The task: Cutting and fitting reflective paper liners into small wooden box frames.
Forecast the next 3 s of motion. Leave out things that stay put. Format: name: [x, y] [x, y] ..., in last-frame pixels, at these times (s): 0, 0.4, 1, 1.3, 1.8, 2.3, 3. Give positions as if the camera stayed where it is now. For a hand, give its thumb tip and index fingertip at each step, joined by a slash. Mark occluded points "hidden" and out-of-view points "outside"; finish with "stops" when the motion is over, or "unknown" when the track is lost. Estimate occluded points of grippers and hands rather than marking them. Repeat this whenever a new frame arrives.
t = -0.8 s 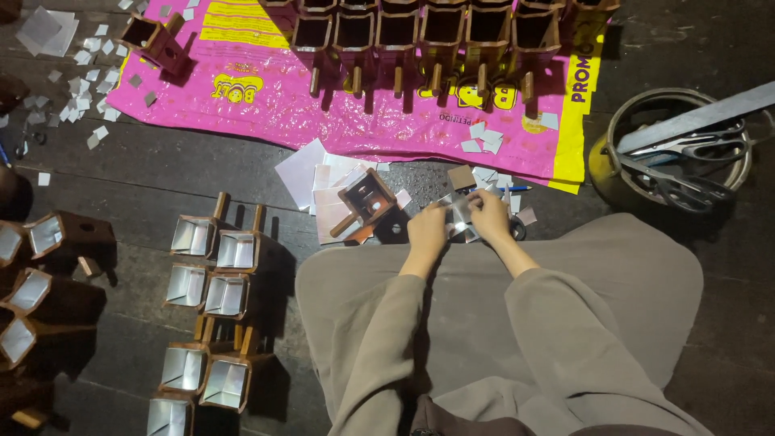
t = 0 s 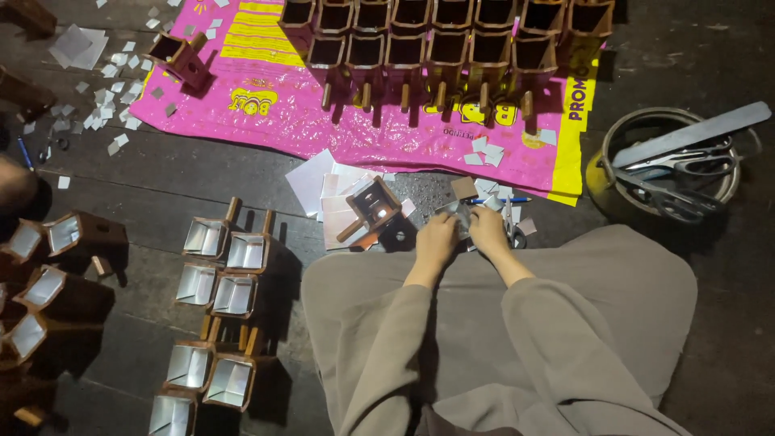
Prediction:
folded reflective paper liner: [459, 214] [465, 209] [432, 205] [379, 205] [368, 203] [366, 202] [330, 232]
small wooden box frame with peg: [374, 205] [374, 205] [374, 205] [374, 205] [374, 205] [370, 210] [345, 220]
left hand: [454, 230]/[455, 221] [446, 226]/[442, 216] [413, 218]/[408, 213] [367, 218]/[362, 213] [359, 218]/[354, 217] [356, 218]/[353, 217] [328, 249]/[321, 233]
right hand: [473, 215]/[469, 214] [483, 218]/[484, 210] [458, 205]/[455, 197] [405, 195]/[400, 190] [390, 195]/[388, 193] [387, 196]/[387, 191] [455, 235]/[452, 227]

